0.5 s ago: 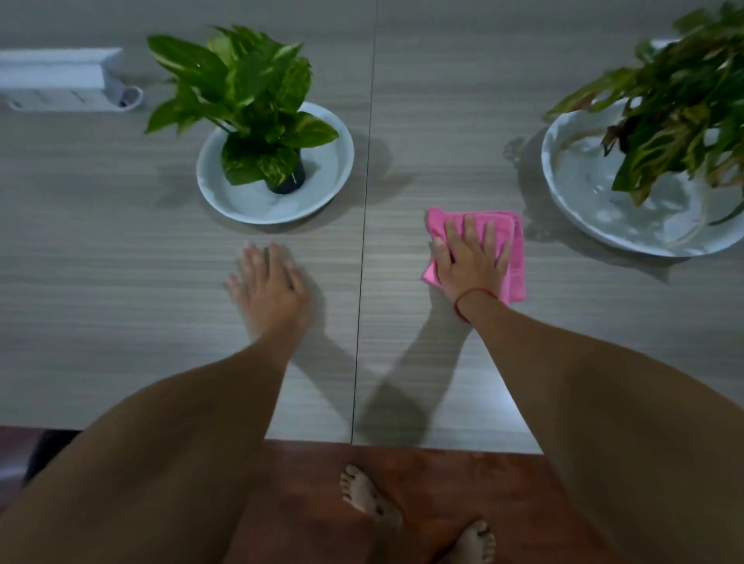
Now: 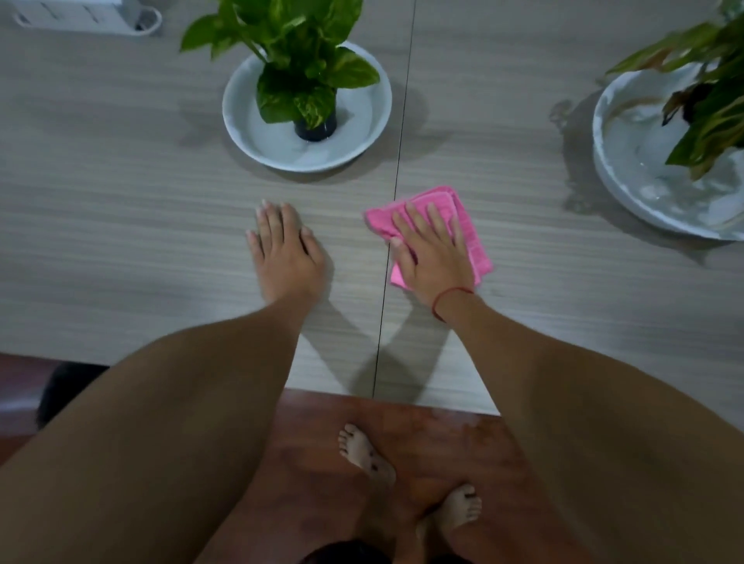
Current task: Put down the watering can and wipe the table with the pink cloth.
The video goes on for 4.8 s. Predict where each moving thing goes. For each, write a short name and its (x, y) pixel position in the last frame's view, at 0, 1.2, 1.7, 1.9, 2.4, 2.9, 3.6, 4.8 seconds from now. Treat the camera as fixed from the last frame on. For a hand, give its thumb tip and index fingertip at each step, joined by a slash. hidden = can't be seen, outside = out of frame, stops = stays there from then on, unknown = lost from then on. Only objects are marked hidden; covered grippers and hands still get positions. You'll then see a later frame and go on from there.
pink cloth: (429, 237) (400, 245) (452, 270) (344, 287) (333, 243) (343, 274) (333, 280) (462, 296)
left hand: (300, 231)/(279, 204) (300, 239)/(279, 205) (216, 297)/(193, 277) (215, 299)/(192, 277) (210, 295)/(187, 273) (151, 309)/(128, 288) (149, 311)/(126, 288) (270, 299)/(247, 273)
right hand: (396, 240)/(398, 210) (360, 243)/(364, 210) (410, 262)/(417, 226) (301, 301)/(298, 264) (289, 249)/(290, 215) (306, 288)/(298, 255) (296, 294)/(289, 260) (414, 289)/(429, 250)

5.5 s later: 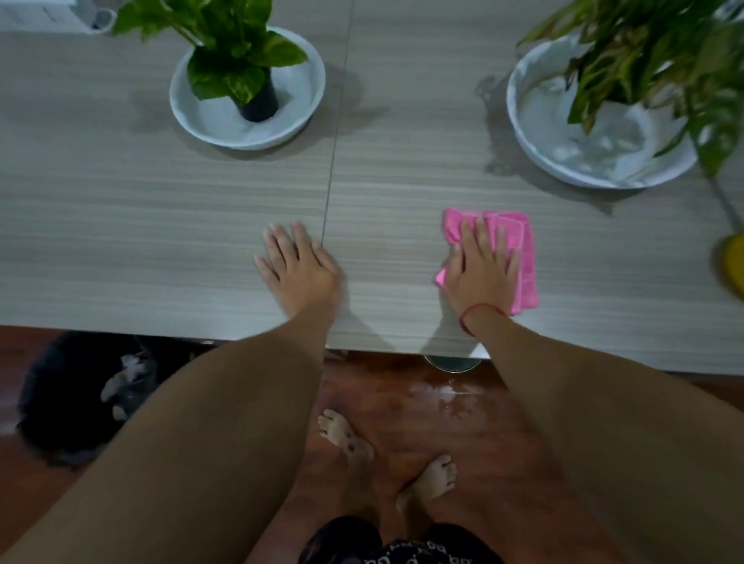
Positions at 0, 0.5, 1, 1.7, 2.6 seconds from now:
pink cloth: (489, 259) (386, 235) (387, 200) (395, 225) (412, 241)
left hand: (313, 246)/(292, 222) (309, 247)/(291, 224) (265, 220)/(250, 199) (262, 227)/(253, 199) (394, 236)/(388, 250)
right hand: (458, 245)/(469, 217) (345, 240)/(347, 207) (350, 196)/(356, 168) (361, 229)/(360, 202) (425, 243)/(432, 242)

